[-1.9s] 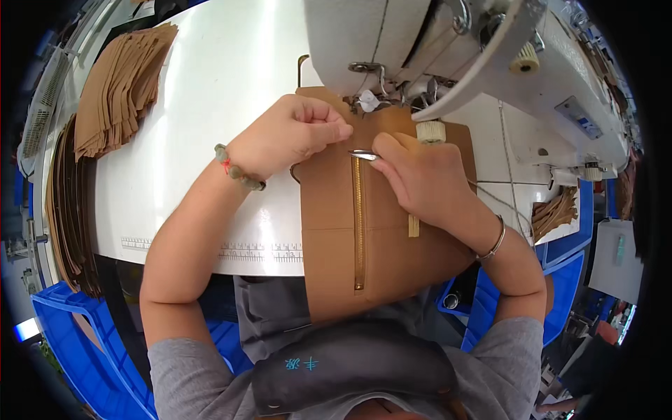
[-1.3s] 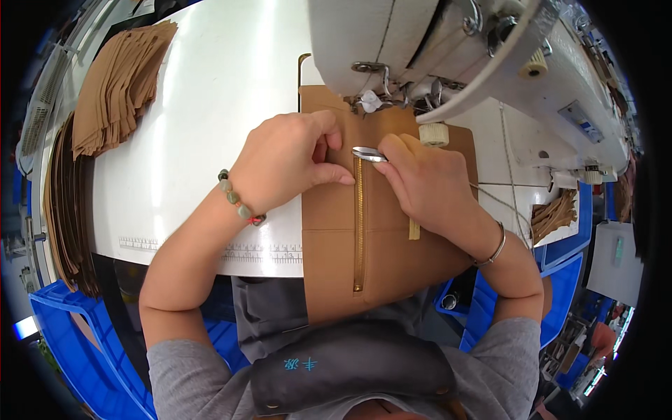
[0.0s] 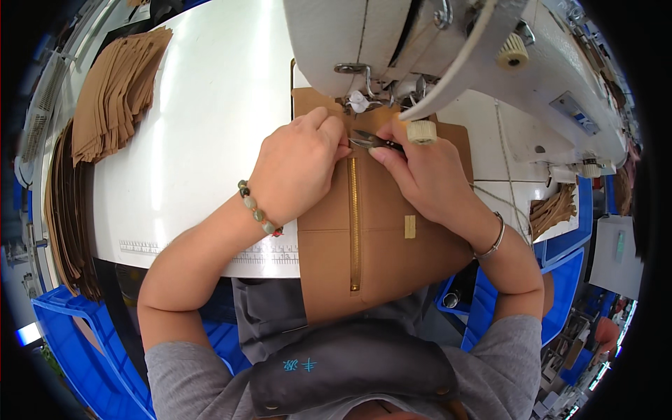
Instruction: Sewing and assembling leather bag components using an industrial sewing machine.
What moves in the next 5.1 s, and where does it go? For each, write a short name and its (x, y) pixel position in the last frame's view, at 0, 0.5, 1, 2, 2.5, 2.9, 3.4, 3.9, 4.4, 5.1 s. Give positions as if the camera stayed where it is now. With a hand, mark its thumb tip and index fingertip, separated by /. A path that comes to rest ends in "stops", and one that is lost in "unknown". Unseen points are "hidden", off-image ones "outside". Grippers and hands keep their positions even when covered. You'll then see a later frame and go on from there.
brown leather panel with gold zipper: (376, 210) (387, 200) (405, 164) (388, 129) (386, 125) (401, 115) (392, 124) (402, 118) stops
black and silver thread snips: (374, 141) (433, 199) (494, 134) hidden hidden hidden hidden hidden hidden hidden
left hand: (340, 147)/(331, 143) (329, 171)/(337, 127) (335, 213)/(339, 149) (321, 162)/(334, 137) (331, 142)/(329, 131) (333, 115)/(323, 112) (322, 128)/(332, 120) (324, 140)/(314, 133) (336, 137)/(334, 134) (340, 140)/(335, 139)
right hand: (373, 150)/(390, 142) (434, 208)/(442, 164) (489, 137)/(491, 124) (474, 183)/(451, 141) (415, 149)/(414, 127) (375, 182)/(366, 165) (392, 170)/(385, 160) (371, 141)/(379, 124) (368, 140)/(383, 127) (372, 138)/(374, 129)

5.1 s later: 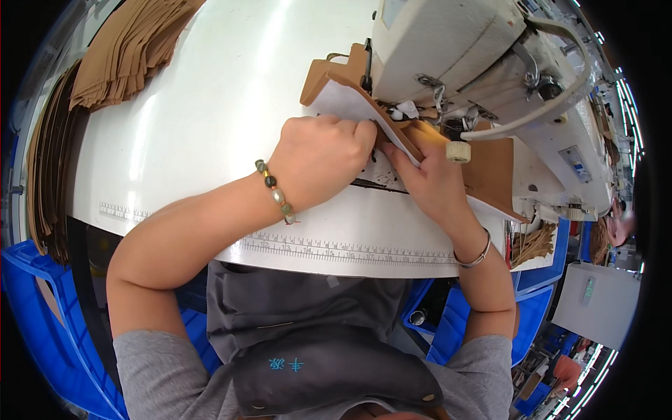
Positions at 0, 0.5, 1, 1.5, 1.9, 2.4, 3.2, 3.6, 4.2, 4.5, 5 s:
brown leather panel with gold zipper: (418, 134) (418, 133) (406, 137) (408, 145) (406, 146) (396, 149) (411, 150) (409, 142) (412, 134) stops
left hand: (357, 143)/(353, 141) (349, 142)/(342, 144) (287, 104)/(286, 101) (332, 174)/(338, 152) (335, 174)/(338, 150) (337, 173)/(341, 148) (350, 159)/(353, 114) (362, 154)/(351, 100) (369, 144)/(356, 97) (371, 143)/(360, 90) (375, 139)/(353, 98)
right hand: (387, 147)/(390, 140) (388, 150)/(388, 140) (388, 177)/(385, 155) (365, 197)/(376, 172) (365, 161)/(374, 160) (387, 159)/(395, 158) (379, 192)/(391, 142) (384, 181)/(395, 137) (632, 190)/(634, 191) (616, 197)/(610, 193) (607, 210)/(602, 204)

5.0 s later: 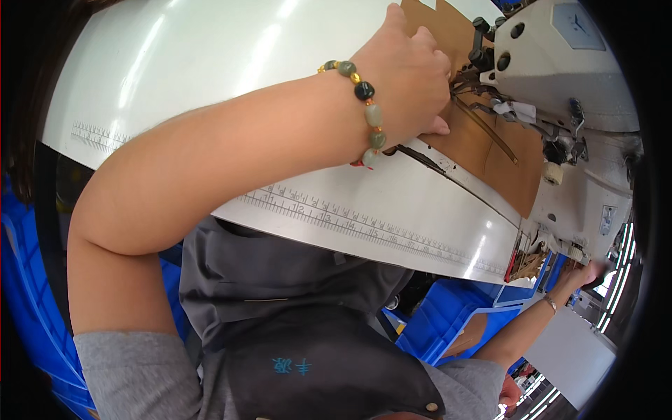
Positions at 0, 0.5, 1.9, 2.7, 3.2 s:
brown leather panel with gold zipper: (478, 131) (482, 132) (482, 131) (467, 135) (485, 144)
left hand: (437, 118)/(426, 67) (432, 129)/(431, 74) (430, 126)/(428, 74) (414, 128)/(415, 70) (422, 128)/(423, 68)
right hand: (591, 258)/(587, 251) (590, 259)/(588, 251) (588, 254)/(587, 247) (474, 167)/(487, 159) (432, 143)/(449, 119)

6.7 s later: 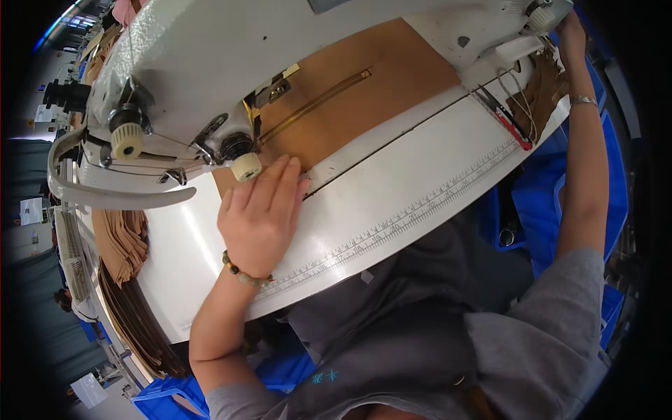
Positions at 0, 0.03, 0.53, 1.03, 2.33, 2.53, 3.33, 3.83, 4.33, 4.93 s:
brown leather panel with gold zipper: (331, 105) (331, 105) (353, 189) (340, 213) (340, 212) (341, 211) (337, 208) (339, 205) (333, 210) (323, 209)
left hand: (301, 181)/(286, 152) (314, 178)/(297, 146) (342, 232)/(333, 198) (279, 208)/(260, 175) (304, 212)/(274, 169) (304, 211)/(274, 168) (302, 207)/(274, 163) (301, 206)/(271, 163) (281, 206)/(256, 175) (316, 279)/(313, 269)

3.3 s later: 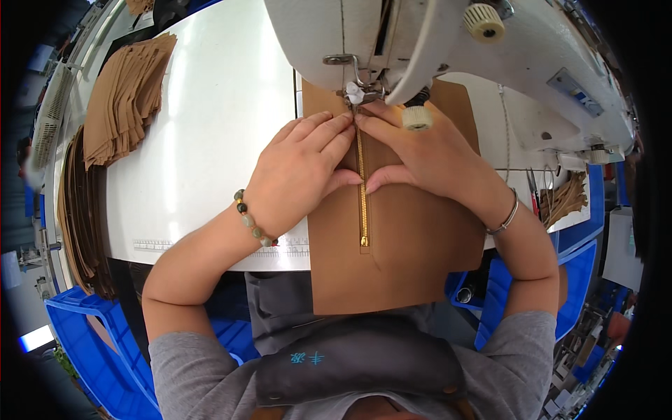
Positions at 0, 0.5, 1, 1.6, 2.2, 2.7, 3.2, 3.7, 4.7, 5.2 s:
brown leather panel with gold zipper: (388, 197) (389, 196) (391, 198) (390, 192) (391, 190) (392, 189) (418, 186) (417, 186) (406, 189) (409, 190)
left hand: (352, 180)/(352, 125) (351, 178)/(349, 123) (339, 168)/(336, 125) (335, 255)/(344, 244) (341, 260)/(353, 252) (335, 264)/(340, 259) (355, 265)/(346, 274) (361, 272)/(355, 272) (344, 273)/(341, 270) (352, 273)/(348, 272)
right hand: (369, 190)/(369, 126) (374, 184)/(382, 121) (378, 285)/(356, 256) (402, 283)/(368, 252) (406, 279)/(374, 248) (415, 288)/(387, 251) (478, 210)/(462, 195) (463, 202)/(448, 188) (431, 148)/(417, 143) (440, 230)/(429, 222)

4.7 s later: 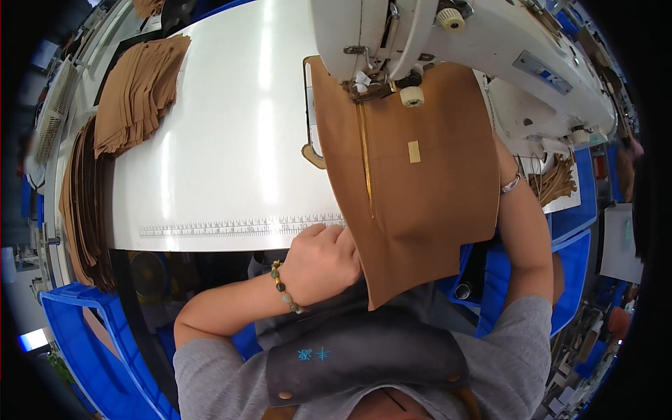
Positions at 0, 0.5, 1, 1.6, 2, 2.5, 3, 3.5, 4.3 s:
brown leather panel with gold zipper: (404, 173) (408, 174) (401, 176) (387, 182) (388, 180) (384, 182) (387, 181) (384, 159) (383, 147)
black and silver thread snips: hidden hidden (504, 156) (518, 166) stops
left hand: (350, 254)/(348, 250) (358, 253)/(354, 252) (353, 266)/(351, 260) (310, 242)/(314, 224) (347, 236)/(348, 170) (351, 231)/(355, 160) (356, 227)/(356, 160) (354, 185)/(350, 120) (354, 165)/(347, 111)
right hand: (425, 138)/(413, 135) (437, 211)/(427, 205) (491, 174)/(488, 164) (372, 260)/(370, 223) (376, 248)/(374, 216) (376, 229)/(369, 170) (380, 226)/(375, 168) (368, 187)/(367, 132) (368, 165)/(372, 122)

